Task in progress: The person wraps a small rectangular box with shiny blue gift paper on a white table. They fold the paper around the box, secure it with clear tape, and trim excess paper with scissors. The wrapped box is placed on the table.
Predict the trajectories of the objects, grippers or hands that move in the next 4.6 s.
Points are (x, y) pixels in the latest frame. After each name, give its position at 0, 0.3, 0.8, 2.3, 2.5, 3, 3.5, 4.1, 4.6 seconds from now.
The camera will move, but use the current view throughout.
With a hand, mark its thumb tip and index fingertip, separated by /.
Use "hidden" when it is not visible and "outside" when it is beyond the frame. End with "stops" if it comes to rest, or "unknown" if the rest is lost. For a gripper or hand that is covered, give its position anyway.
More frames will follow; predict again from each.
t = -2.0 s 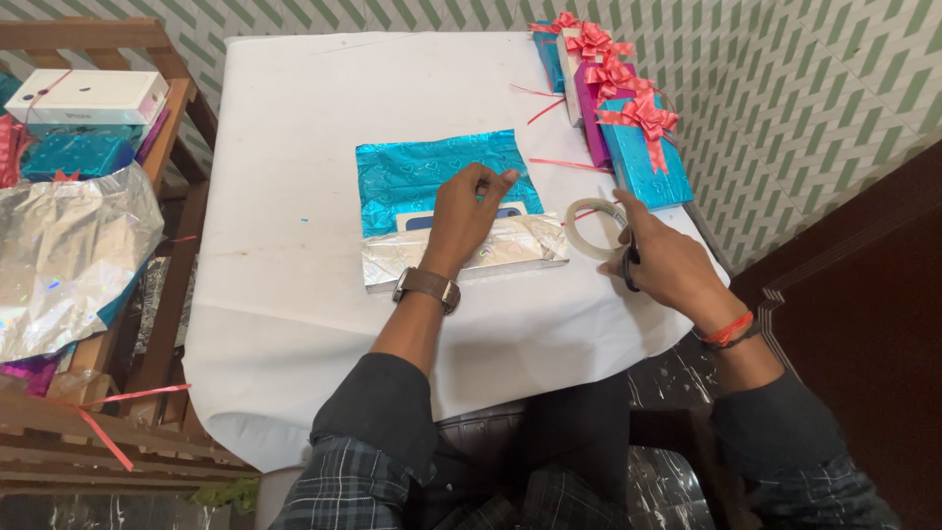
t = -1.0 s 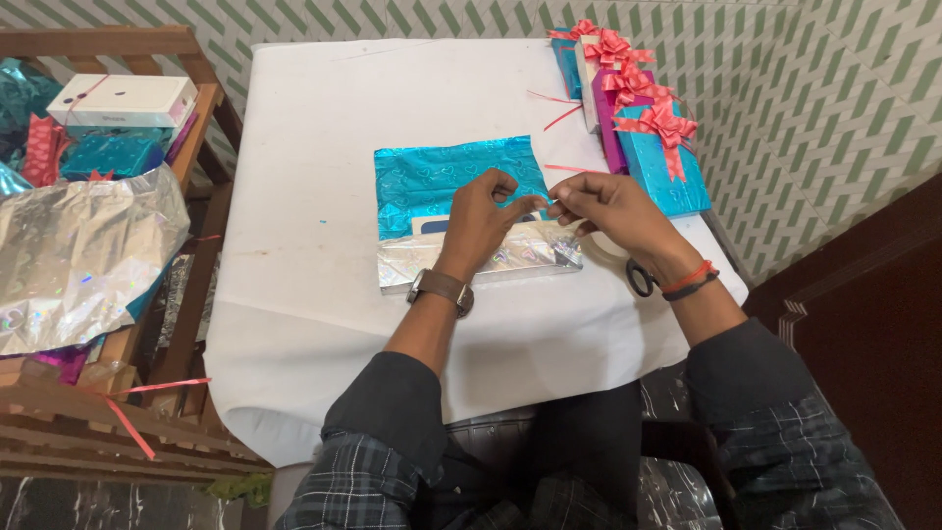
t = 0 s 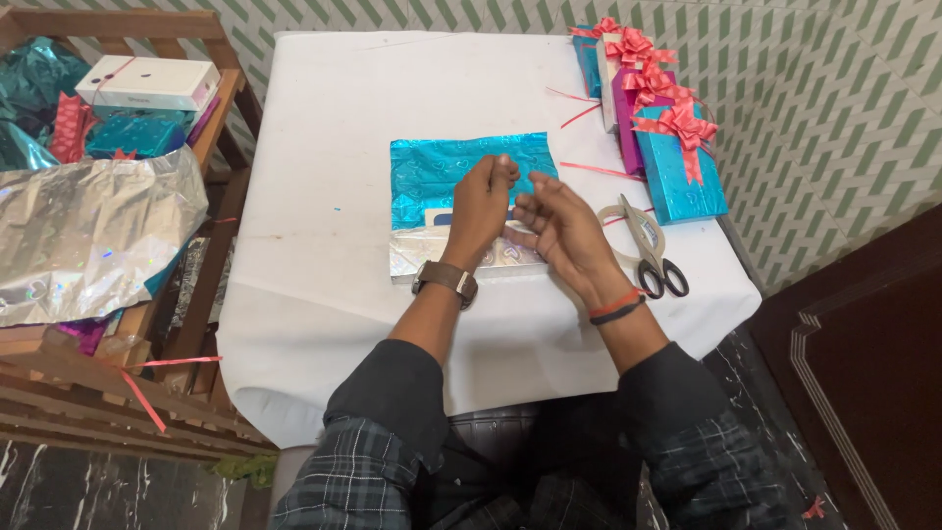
blue and silver foil gift paper: (464, 203) (464, 203) (474, 198) (475, 196) (475, 196) (475, 194) (477, 200) (481, 189) (482, 191)
left hand: (506, 154)/(515, 169) (495, 148)/(512, 165) (499, 234)/(481, 202) (481, 215)/(477, 210) stops
right hand: (541, 186)/(529, 176) (528, 184)/(539, 161) (523, 188)/(533, 162) (493, 226)/(497, 188) (493, 220)/(501, 185) (485, 217)/(496, 182) (480, 140)/(480, 120) (480, 120)/(485, 111) (495, 137)/(503, 128)

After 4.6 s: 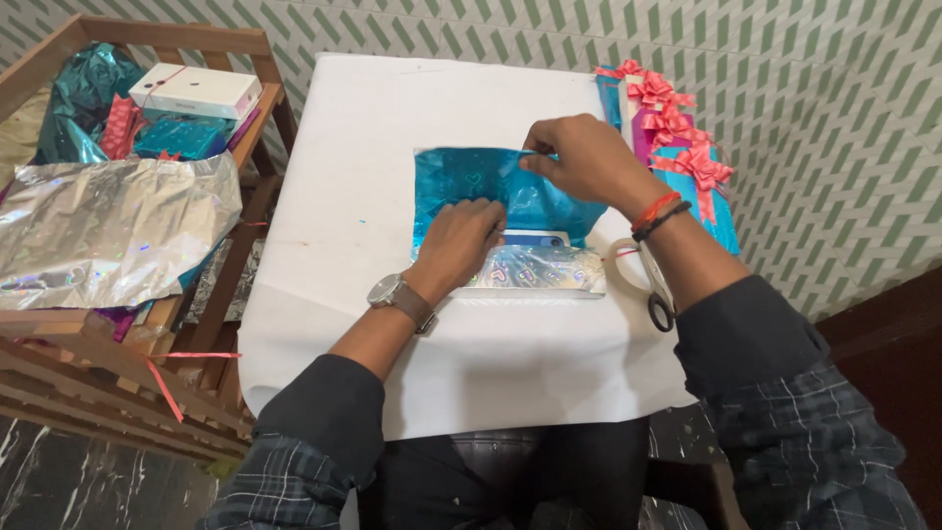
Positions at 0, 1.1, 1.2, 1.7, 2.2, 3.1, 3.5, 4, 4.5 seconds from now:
blue and silver foil gift paper: (508, 213) (505, 258) (506, 261) (508, 268) stops
left hand: (503, 237)/(496, 230) (498, 303)/(488, 276) (497, 300)/(488, 268) (420, 247)/(420, 212) (405, 229)/(408, 227) (471, 296)/(484, 271) (466, 299)/(479, 272) (454, 294)/(466, 270) (452, 284)/(466, 269)
right hand: (525, 165)/(533, 156) (527, 288)/(528, 272) (524, 296)/(528, 282) (517, 308)/(522, 287) (519, 306)/(524, 285) (533, 320)/(526, 271) (574, 308)/(557, 281) (586, 302)/(564, 275) (587, 299)/(563, 273)

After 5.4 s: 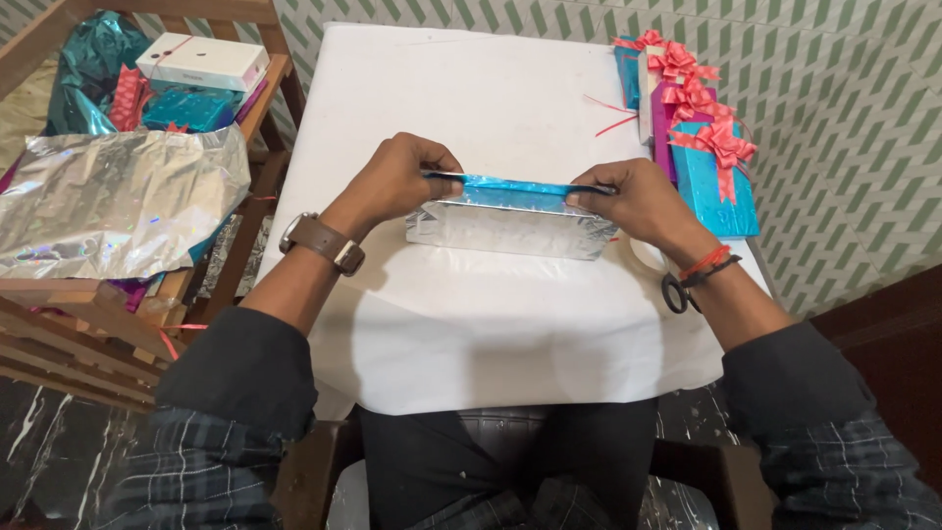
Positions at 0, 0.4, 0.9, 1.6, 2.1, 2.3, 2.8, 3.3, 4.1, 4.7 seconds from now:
blue and silver foil gift paper: (512, 216) (512, 221) (509, 224) (510, 222) (522, 224) (521, 227) (514, 228) (507, 234) stops
left hand: (456, 193)/(455, 184) (459, 196)/(456, 185) (446, 196)/(454, 189) (449, 239)/(451, 175) (494, 222)/(501, 196) (487, 222)/(496, 201) (461, 211)/(472, 207) (472, 201)/(469, 196) (466, 201)/(468, 197) (449, 212)/(449, 206)
right hand: (572, 204)/(571, 198) (572, 211)/(577, 193) (576, 234)/(571, 207) (576, 227)/(568, 203) (557, 246)/(564, 203) (568, 234)/(556, 211) (574, 233)/(557, 211) (555, 206)/(553, 197) (549, 209)/(537, 198) (556, 223)/(543, 213)

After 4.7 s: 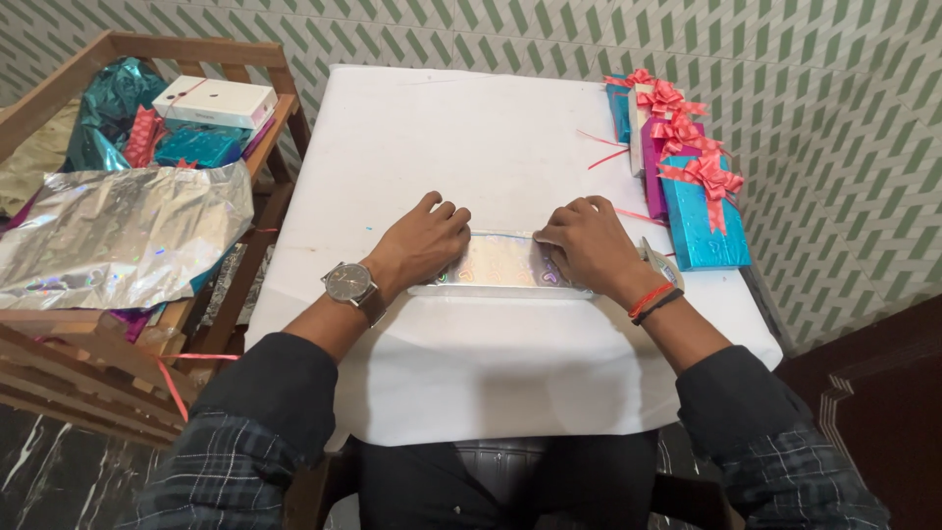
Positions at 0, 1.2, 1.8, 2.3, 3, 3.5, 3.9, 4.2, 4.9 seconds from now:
roll of clear tape: (662, 271) (662, 271) (662, 271) (645, 278) (643, 272) (584, 227) (560, 241) (560, 254) (584, 273)
black-handled scissors: (655, 262) (655, 262) (655, 262) (663, 285) (656, 287) (576, 269) (556, 278) (568, 282) (657, 316)
left hand: (449, 240)/(449, 234) (519, 249)/(509, 218) (524, 252)/(515, 233) (526, 256)/(516, 239) (529, 254)/(520, 232) (528, 250)/(521, 217) (523, 250)/(520, 235) stops
right hand: (553, 250)/(540, 240) (529, 240)/(518, 225) (564, 247)/(551, 225) (644, 288)/(664, 261) (631, 284)/(656, 276) (580, 272)/(590, 256) (560, 285)/(570, 267) (566, 293)/(578, 275) (644, 304)/(642, 284)

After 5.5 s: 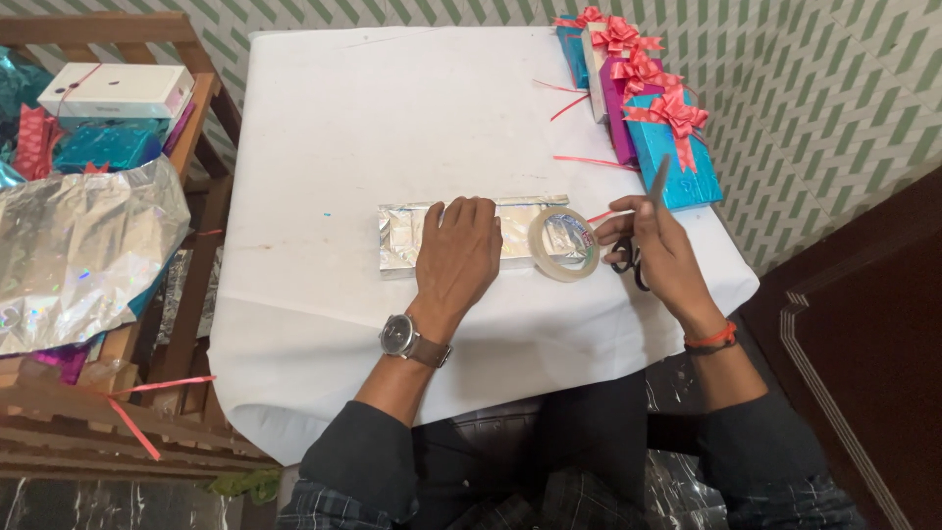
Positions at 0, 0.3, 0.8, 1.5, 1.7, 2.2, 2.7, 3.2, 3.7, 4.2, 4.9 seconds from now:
roll of clear tape: (564, 243) (564, 243) (564, 243) (564, 243) (564, 243) (564, 243) (557, 242) (619, 233) (614, 218) stops
black-handled scissors: (643, 228) (629, 220) (627, 220) (551, 263) (547, 259) (555, 275) (585, 259) (644, 245) (623, 216) (636, 232) (640, 233)
left hand: (496, 224)/(486, 215) (495, 224)/(486, 213) (494, 223)/(486, 214) (496, 221)/(486, 217) (496, 220)/(486, 215) (491, 221)/(485, 214) (493, 220)/(485, 215) (494, 221)/(484, 214) (502, 221)/(486, 213) (521, 231)/(487, 218) (523, 233)/(485, 215)
right hand: (645, 201)/(613, 209) (655, 214)/(615, 204) (605, 244)/(608, 211) (586, 234)/(538, 275) (576, 233)/(532, 273) (556, 296)/(547, 291) (563, 285)/(576, 262) (624, 269)/(637, 249) (616, 245)/(631, 203) (637, 252)/(624, 214) (535, 256)/(533, 232)

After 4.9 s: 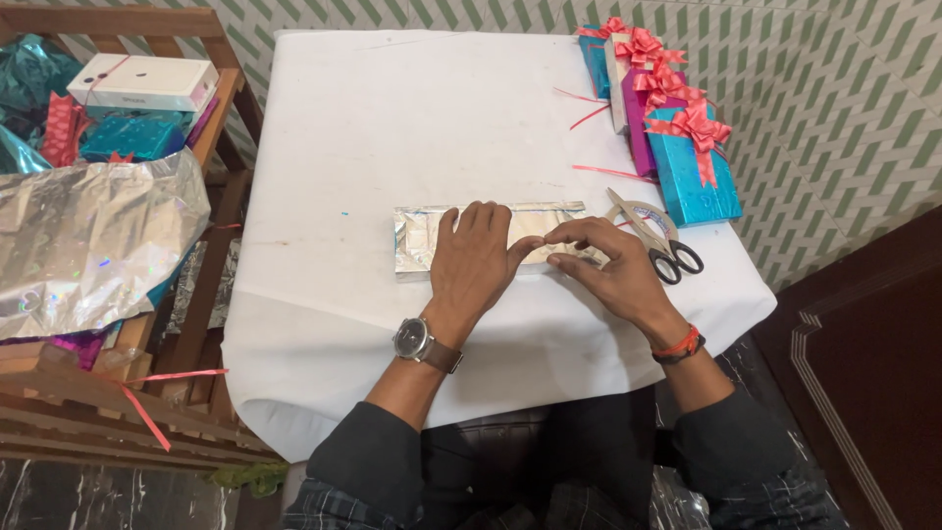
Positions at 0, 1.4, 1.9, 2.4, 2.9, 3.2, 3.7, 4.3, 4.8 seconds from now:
blue and silver foil gift paper: (493, 240) (498, 241) (499, 242) (498, 241) (491, 240) (496, 236) (450, 121) (552, 101) (554, 112)
left hand: (542, 241)/(504, 221) (506, 238)/(498, 198) (506, 238)/(498, 198) (505, 237)/(501, 202) (502, 238)/(497, 201) (503, 231)/(505, 204) (509, 228)/(510, 209) (503, 193)/(471, 155) (499, 147)/(506, 100)
right hand: (553, 265)/(552, 240) (510, 200)/(510, 195) (514, 211)/(510, 204) (547, 228)/(521, 234) (522, 210)/(504, 205) (518, 229)/(490, 181) (472, 176)/(492, 81) (494, 146)/(569, 92) (492, 148)/(545, 99)

